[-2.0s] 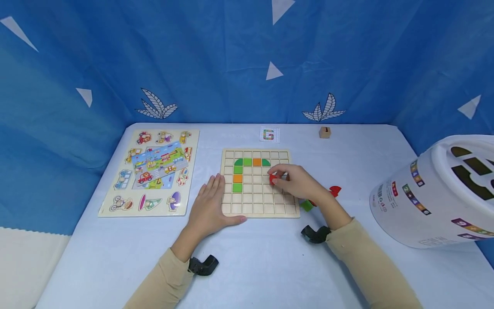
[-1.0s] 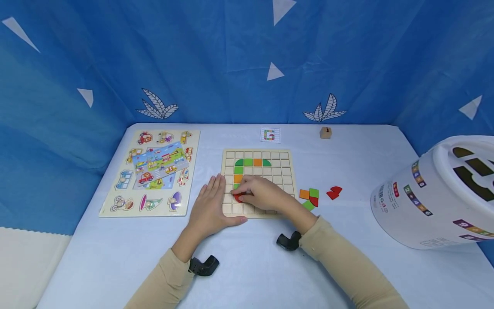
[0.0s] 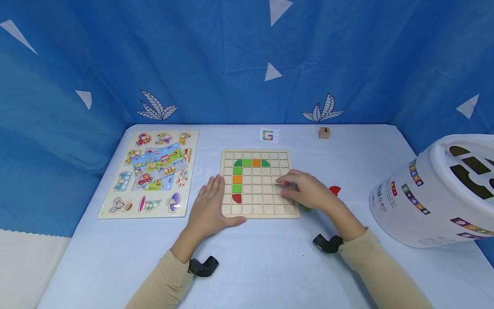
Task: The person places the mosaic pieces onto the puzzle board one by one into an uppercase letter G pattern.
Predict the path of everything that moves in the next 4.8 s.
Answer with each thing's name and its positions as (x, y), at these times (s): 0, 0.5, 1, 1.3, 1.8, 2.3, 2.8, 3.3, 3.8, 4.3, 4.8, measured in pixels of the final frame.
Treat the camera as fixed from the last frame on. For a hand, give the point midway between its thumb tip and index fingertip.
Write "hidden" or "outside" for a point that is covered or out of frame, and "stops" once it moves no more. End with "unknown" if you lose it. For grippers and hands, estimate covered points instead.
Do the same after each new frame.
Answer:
green square mosaic piece: (313, 193) (313, 193) (313, 193) (310, 187) (271, 189) (248, 197) stops
orange square mosaic piece: (302, 194) (302, 194) (302, 194) (302, 194) (302, 194) (302, 194) (302, 194) (302, 194) (302, 194) (304, 191) (284, 187)
right hand: (278, 190) (313, 193) (314, 196) (309, 190) (270, 191) (246, 199) (245, 203) (262, 199) (299, 192) (301, 194) (281, 190)

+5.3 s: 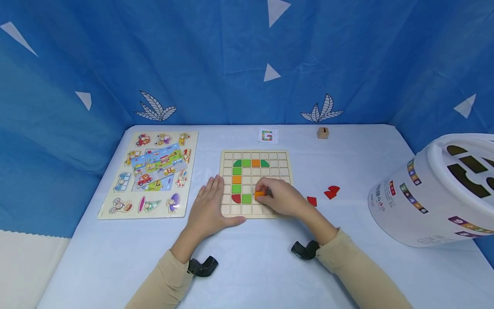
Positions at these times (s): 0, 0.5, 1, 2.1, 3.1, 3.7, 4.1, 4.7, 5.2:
red quarter-circle mosaic piece: (312, 201) (312, 201) (312, 201) (311, 196) (312, 192) (286, 190) (269, 196) (267, 197) (267, 200)
right hand: (256, 198) (253, 202) (263, 199) (312, 197) (310, 195) (284, 193) (266, 199) stops

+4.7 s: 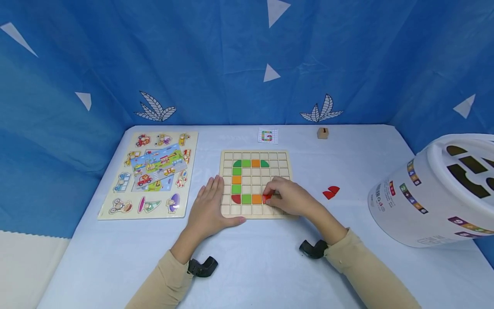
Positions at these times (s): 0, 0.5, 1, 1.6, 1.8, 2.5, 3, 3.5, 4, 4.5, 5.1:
green square mosaic piece: hidden hidden hidden hidden hidden (307, 202) (283, 186) (267, 186) stops
right hand: (264, 203) (266, 202) (265, 201) (276, 200) (288, 201) (304, 207) (278, 191) (262, 190) (262, 191) (278, 189) (325, 198)

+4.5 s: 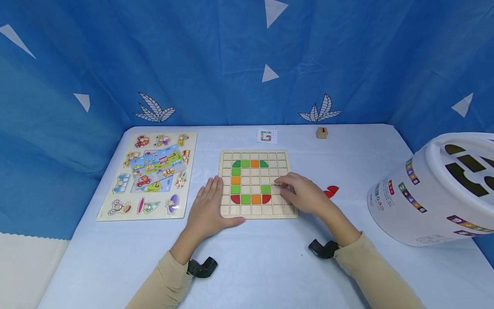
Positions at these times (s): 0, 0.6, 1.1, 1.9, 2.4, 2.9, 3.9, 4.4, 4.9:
red quarter-circle mosaic piece: (328, 194) (328, 194) (328, 194) (307, 185) (274, 179) (264, 177) stops
right hand: (277, 189) (324, 197) (327, 199) (304, 189) (269, 182) (260, 180) (262, 180) (282, 180) (326, 188)

